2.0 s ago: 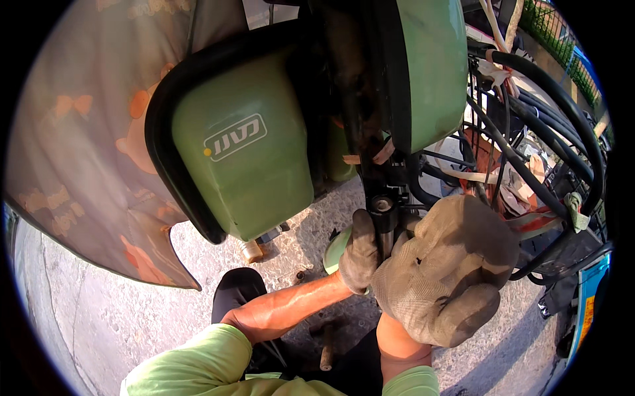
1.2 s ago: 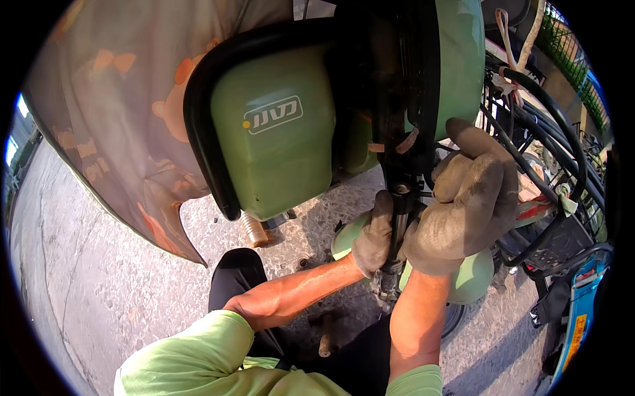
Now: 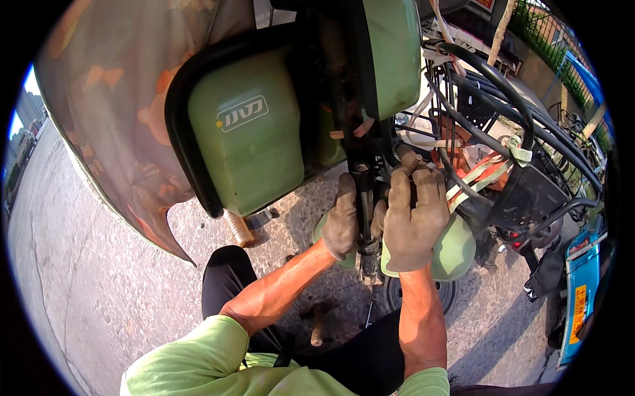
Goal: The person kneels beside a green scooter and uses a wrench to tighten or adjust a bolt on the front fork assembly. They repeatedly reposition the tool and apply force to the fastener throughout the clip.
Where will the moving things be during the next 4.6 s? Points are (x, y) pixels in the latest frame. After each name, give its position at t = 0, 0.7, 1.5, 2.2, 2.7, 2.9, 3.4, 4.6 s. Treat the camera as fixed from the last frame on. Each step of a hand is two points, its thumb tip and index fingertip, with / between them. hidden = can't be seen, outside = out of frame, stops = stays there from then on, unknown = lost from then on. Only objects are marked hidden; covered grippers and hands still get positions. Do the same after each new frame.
L-shaped metal hex wrench: (409, 176) (401, 214) (408, 177) (404, 174) (399, 170) (398, 168) (392, 165) (388, 164)
right hand: (398, 176)/(402, 161) (396, 226)/(393, 184) (403, 192)/(407, 170) (398, 196)/(404, 172) (397, 196)/(406, 173) (396, 196)/(404, 173) (396, 195)/(401, 173) (394, 190)/(401, 172)

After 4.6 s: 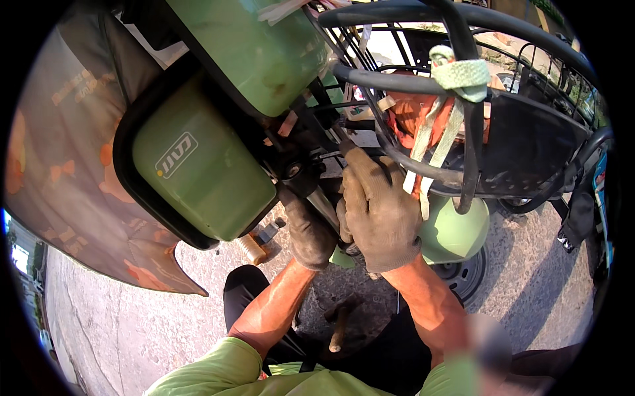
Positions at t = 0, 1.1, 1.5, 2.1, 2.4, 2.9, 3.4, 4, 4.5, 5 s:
L-shaped metal hex wrench: (335, 154) (356, 154) (357, 154) (354, 151) (363, 173) (320, 171) (350, 174) (348, 203) (326, 180) (355, 217)
left hand: (279, 192)/(314, 155) (300, 188)/(358, 190) (306, 188)/(355, 193) (331, 188)/(361, 202) (326, 190)/(362, 201) (306, 189)/(361, 184) (301, 190)/(360, 184) (297, 192)/(356, 209) (303, 192)/(356, 190) (317, 198)/(347, 198)
right hand: (354, 181)/(353, 159) (364, 165)/(372, 183) (364, 159)/(357, 187) (358, 150)/(357, 194) (365, 198)/(370, 231) (342, 165)/(340, 222) (345, 196)/(359, 190) (335, 205)/(330, 174) (325, 181)/(337, 155) (334, 98)/(342, 112)

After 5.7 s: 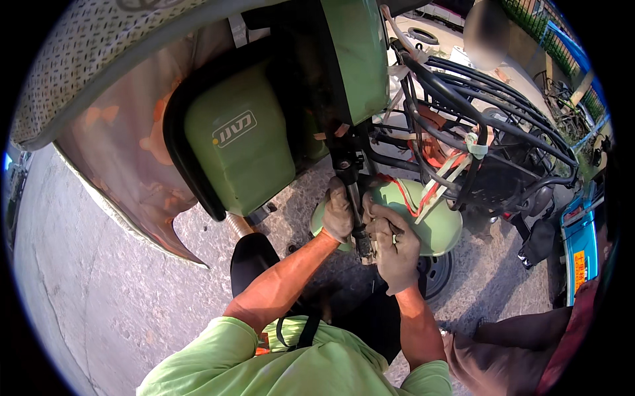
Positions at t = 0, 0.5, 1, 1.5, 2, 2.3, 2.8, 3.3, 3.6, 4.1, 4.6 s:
L-shaped metal hex wrench: (393, 238) (390, 180) (374, 160) (370, 157) (369, 157) (367, 156) (367, 157) (372, 162) (379, 164) (379, 183) hidden
left hand: (333, 182)/(359, 183) (309, 144)/(304, 128) (335, 148)/(338, 134) (336, 146)/(336, 132) (335, 147)/(337, 132) (335, 148)/(337, 133) (339, 149)/(342, 136) (338, 150)/(344, 136) (343, 152)/(349, 138) (346, 154)/(345, 137) (368, 148)/(365, 130)
right hand: (377, 223)/(372, 209) (385, 186)/(387, 170) (378, 174)/(382, 160) (375, 174)/(378, 158) (373, 178)/(377, 160) (374, 173)/(377, 155) (371, 176)/(377, 156) (377, 178)/(374, 173) (385, 179)/(378, 186) (387, 178)/(376, 195) (396, 181)/(397, 173)

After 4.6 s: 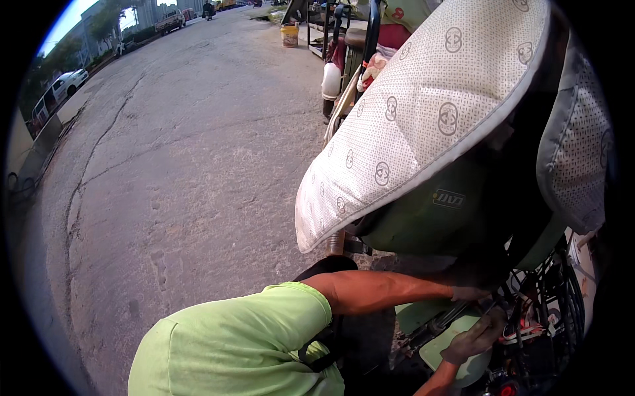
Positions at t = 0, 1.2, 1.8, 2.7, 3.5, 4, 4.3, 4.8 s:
L-shaped metal hex wrench: hidden hidden (518, 315) (518, 285) (502, 299) (460, 327) (441, 342) (486, 302)
left hand: (493, 283)/(501, 270) (485, 297)/(492, 288) (483, 249)/(492, 235) (484, 257)/(487, 248) (513, 193)/(518, 174) (515, 189)/(514, 174) (509, 187)/(511, 174) (508, 186)/(510, 174)
right hand: (488, 318)/(490, 312) (523, 293)/(507, 288) (523, 296)/(521, 282) (523, 265)/(519, 264) (500, 294)/(505, 283) (457, 322)/(463, 313) (428, 349)/(455, 318) (482, 305)/(491, 299)

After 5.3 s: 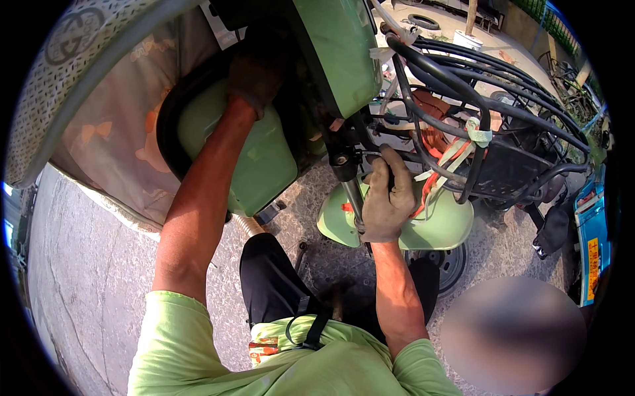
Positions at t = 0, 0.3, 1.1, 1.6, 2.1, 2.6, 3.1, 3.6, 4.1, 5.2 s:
L-shaped metal hex wrench: (379, 155) (380, 156) (378, 155) (377, 154) (377, 155) (378, 161) (376, 161) (374, 160) (380, 161) (366, 167)
left hand: (285, 54)/(290, 39) (286, 53)/(288, 40) (282, 57)/(285, 41) (282, 55)/(283, 38) (286, 56)/(285, 39) (286, 59)/(281, 42) (301, 49)/(286, 32) (329, 168)/(324, 147) (350, 173)/(371, 179) (339, 173)/(371, 184)
right hand: (380, 165)/(386, 150) (376, 170)/(383, 150) (377, 167)/(383, 148) (377, 160)/(383, 146) (379, 164)/(382, 150) (376, 171)/(379, 158) (382, 166)/(368, 187) (381, 165)/(366, 188) (387, 165)/(369, 188) (362, 203)/(380, 176)

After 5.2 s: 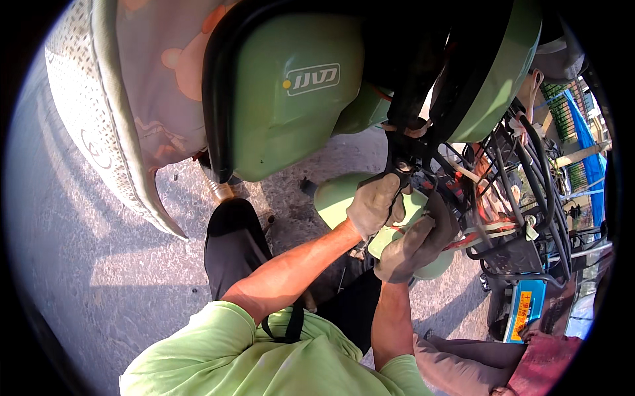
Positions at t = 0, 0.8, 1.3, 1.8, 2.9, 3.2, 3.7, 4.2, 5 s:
L-shaped metal hex wrench: (433, 184) (481, 161) (460, 179) (446, 189) (415, 247) (423, 214) (427, 176) stops
left hand: (391, 173)/(406, 192) (405, 194)/(409, 187) (412, 206)/(416, 189) (401, 189)/(403, 193) (398, 180)/(406, 186) (391, 175)/(400, 184) (378, 171)/(379, 178) (381, 170)/(388, 182) (381, 171)/(392, 177)
right hand: (426, 218)/(436, 195) (456, 138)/(495, 129) (450, 152)/(483, 137) (447, 174)/(451, 158) (439, 266)/(420, 220) (421, 215)/(425, 202) (424, 187)/(424, 175) (430, 182)/(428, 170) (428, 184)/(431, 170)

